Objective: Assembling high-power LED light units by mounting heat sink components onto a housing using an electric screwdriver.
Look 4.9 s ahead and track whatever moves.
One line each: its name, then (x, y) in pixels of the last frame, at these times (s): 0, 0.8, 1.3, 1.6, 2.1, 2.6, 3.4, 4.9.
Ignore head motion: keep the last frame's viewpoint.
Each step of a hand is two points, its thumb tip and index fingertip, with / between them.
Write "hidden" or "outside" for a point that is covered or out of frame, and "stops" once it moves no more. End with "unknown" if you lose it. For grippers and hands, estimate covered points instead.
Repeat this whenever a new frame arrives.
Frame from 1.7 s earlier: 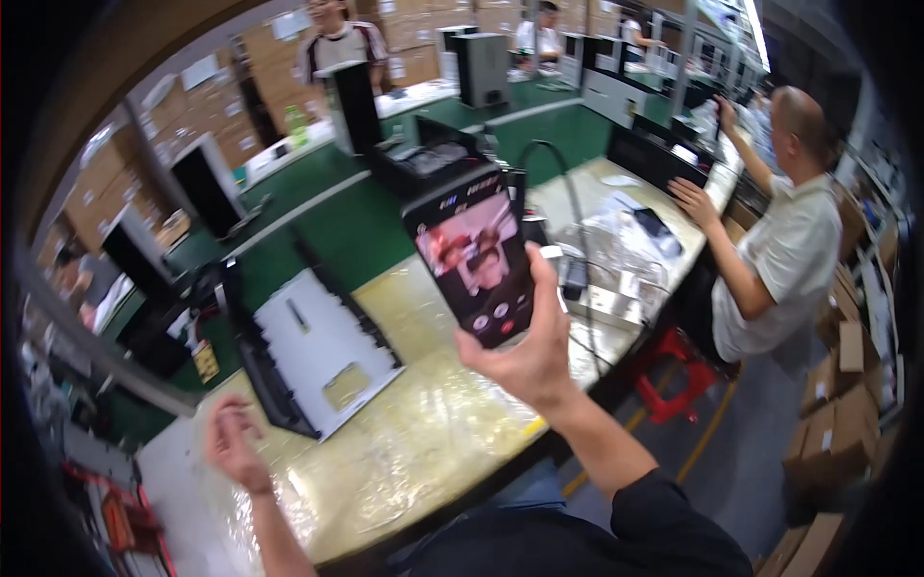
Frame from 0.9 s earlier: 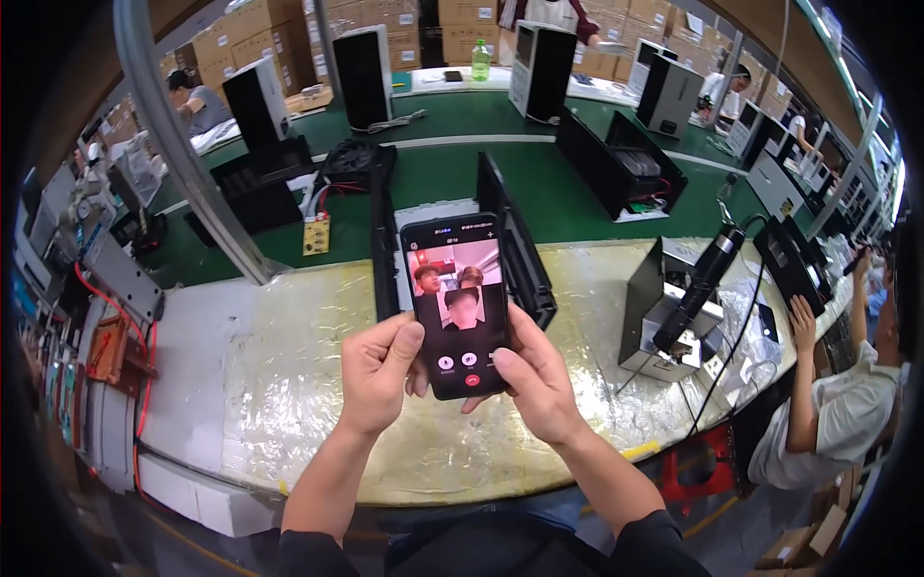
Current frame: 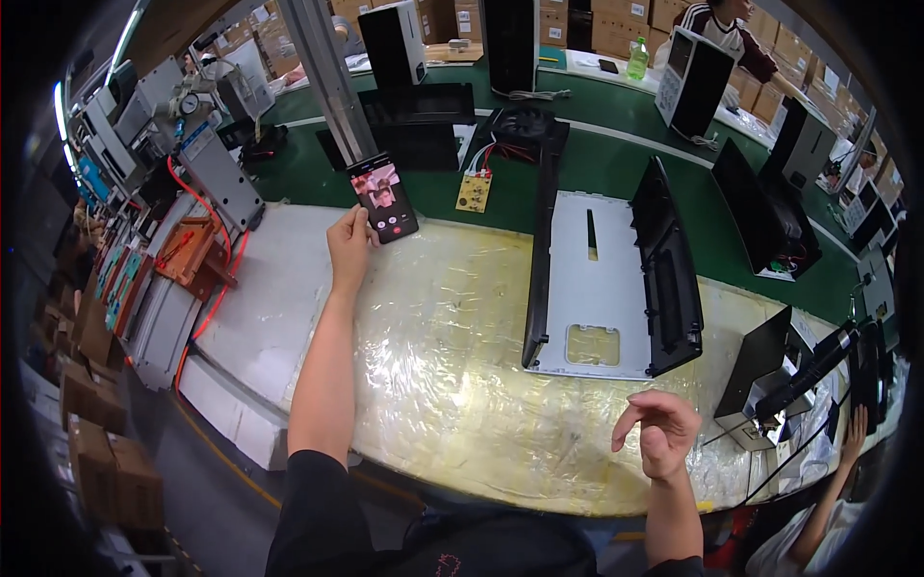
black smartphone: (383, 199) (363, 205) (335, 209) stops
black and white plastic housing: (603, 281) (603, 281) (603, 281) (547, 277) (541, 313) (530, 365) (511, 349) (511, 349)
finned heat sink module in black frame: (520, 127) (520, 127) (520, 127) (520, 127) (520, 127) (519, 150) outside (566, 312)
green circuit board: hidden hidden hidden hidden hidden hidden (393, 281) (494, 428)
left hand: (364, 208)/(373, 204) (367, 210)/(374, 210) (342, 208)/(337, 201) (478, 251)/(468, 221) (461, 258)/(467, 250) (527, 154)/(491, 124) (483, 14)/outside (482, 464)/(478, 443)
right hand: (640, 430)/(627, 396) (674, 438)/(658, 410) (706, 433)/(693, 412) (627, 308)/(649, 266) (589, 391)/(629, 336) (555, 496)/(609, 427) (658, 100)/outside (628, 381)/(640, 181)

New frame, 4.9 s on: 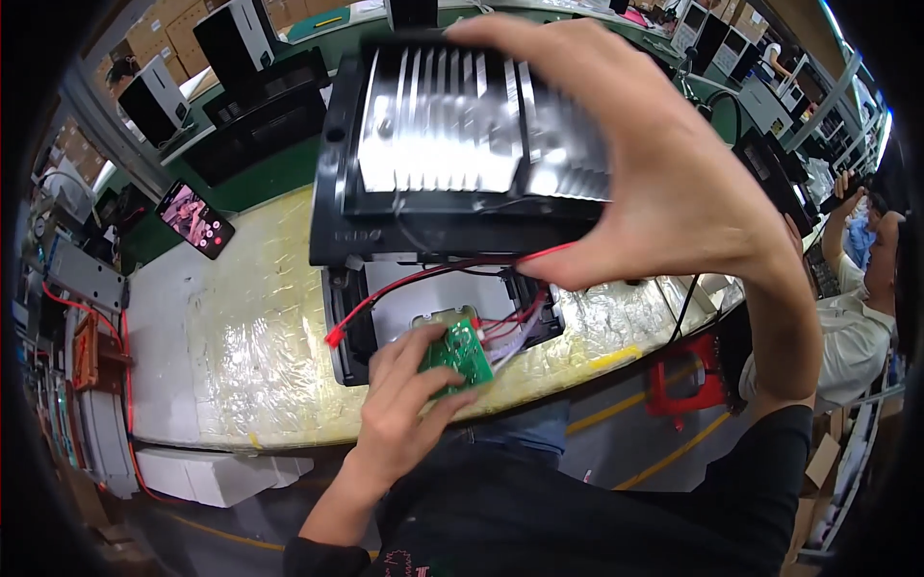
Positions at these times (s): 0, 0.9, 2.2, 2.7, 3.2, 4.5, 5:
finned heat sink module in black frame: (469, 151) (416, 205) stops
green circuit board: (456, 353) (450, 321) (459, 333) (485, 322) (491, 321) (474, 338) (440, 345)
black electric screwdriver: (730, 185) (730, 185) (782, 142) (824, 219) (661, 154) (890, 233) (798, 143)
left hand: (467, 394)/(450, 374) (452, 356)/(448, 346) (450, 372)/(441, 360) (484, 361)/(476, 350) (501, 358)/(493, 347) (462, 367)/(452, 352) (404, 389)/(403, 375)
right hand: (557, 224)/(486, 38) (469, 222)/(433, 128) (745, 131)/(755, 79) (881, 178)/(863, 216) (514, 198)/(570, 121) (807, 181)/(779, 210) (716, 158)/(747, 98)

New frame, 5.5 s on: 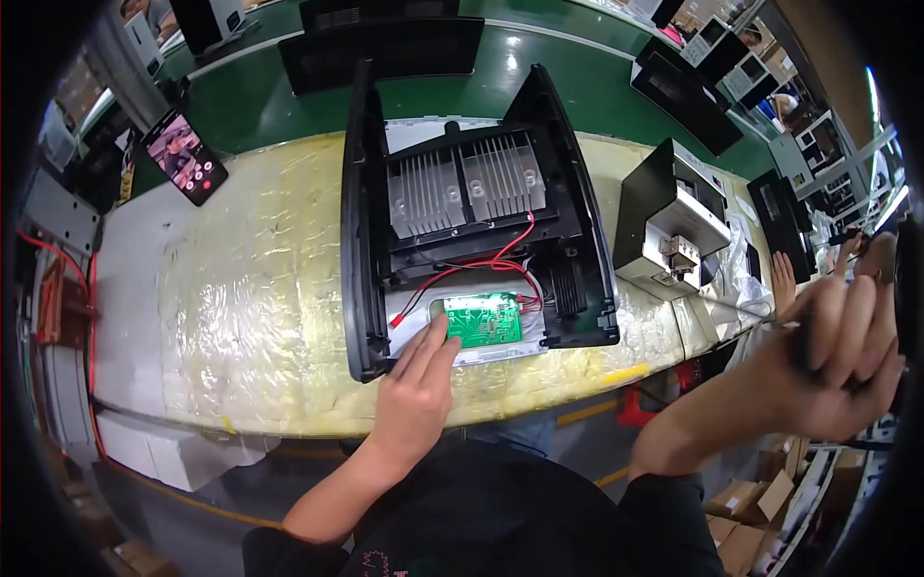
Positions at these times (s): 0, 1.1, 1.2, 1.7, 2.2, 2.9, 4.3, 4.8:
green circuit board: (482, 320) (502, 309) (503, 307) (503, 307) (497, 312) (483, 295) (492, 289) (489, 280)
black electric screwdriver: (852, 346) (775, 268) (807, 288) (791, 351) (705, 210) (620, 157) (809, 262) (707, 242)
left hand: (438, 367)/(451, 341) (491, 363)/(481, 323) (505, 355)/(499, 315) (497, 365)/(501, 349) (489, 376)/(476, 335) (472, 357)/(464, 322) (470, 357)/(462, 320) (484, 344)/(479, 307)
right hand: (894, 344)/(864, 371) (647, 245)/(722, 119) (753, 284)/(824, 145) (727, 376)/(822, 227) (542, 225)/(567, 161) (478, 208)/(536, 119) (843, 254)/(833, 267) (573, 261)/(673, 136)

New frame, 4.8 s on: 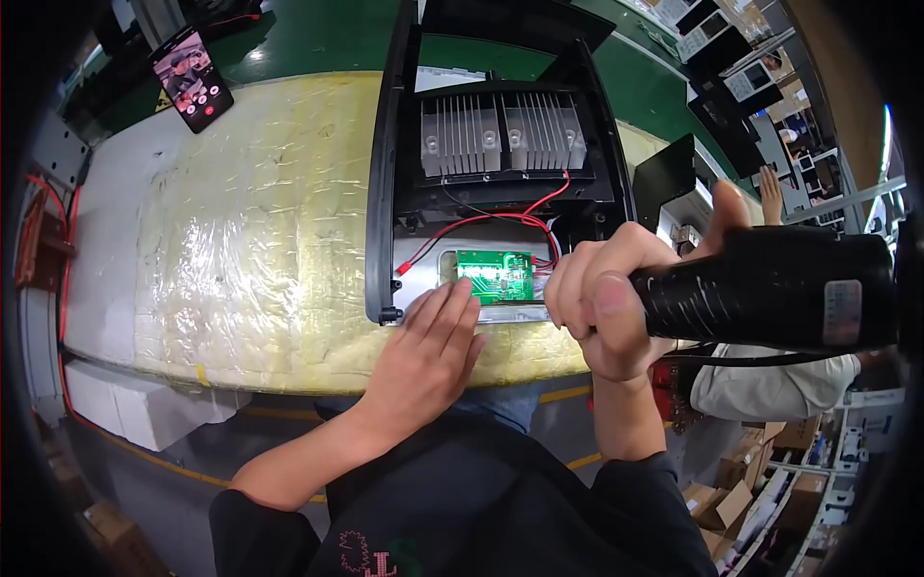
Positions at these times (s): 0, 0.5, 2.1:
green circuit board: (494, 276) (516, 273) (470, 271)
black electric screwdriver: (744, 288) (695, 254) (710, 209)
left hand: (470, 342)/(474, 302) (504, 329)/(498, 294) (472, 202)/(505, 87)
right hand: (607, 278)/(744, 165) (576, 271)/(639, 196) (605, 222)/(622, 166)

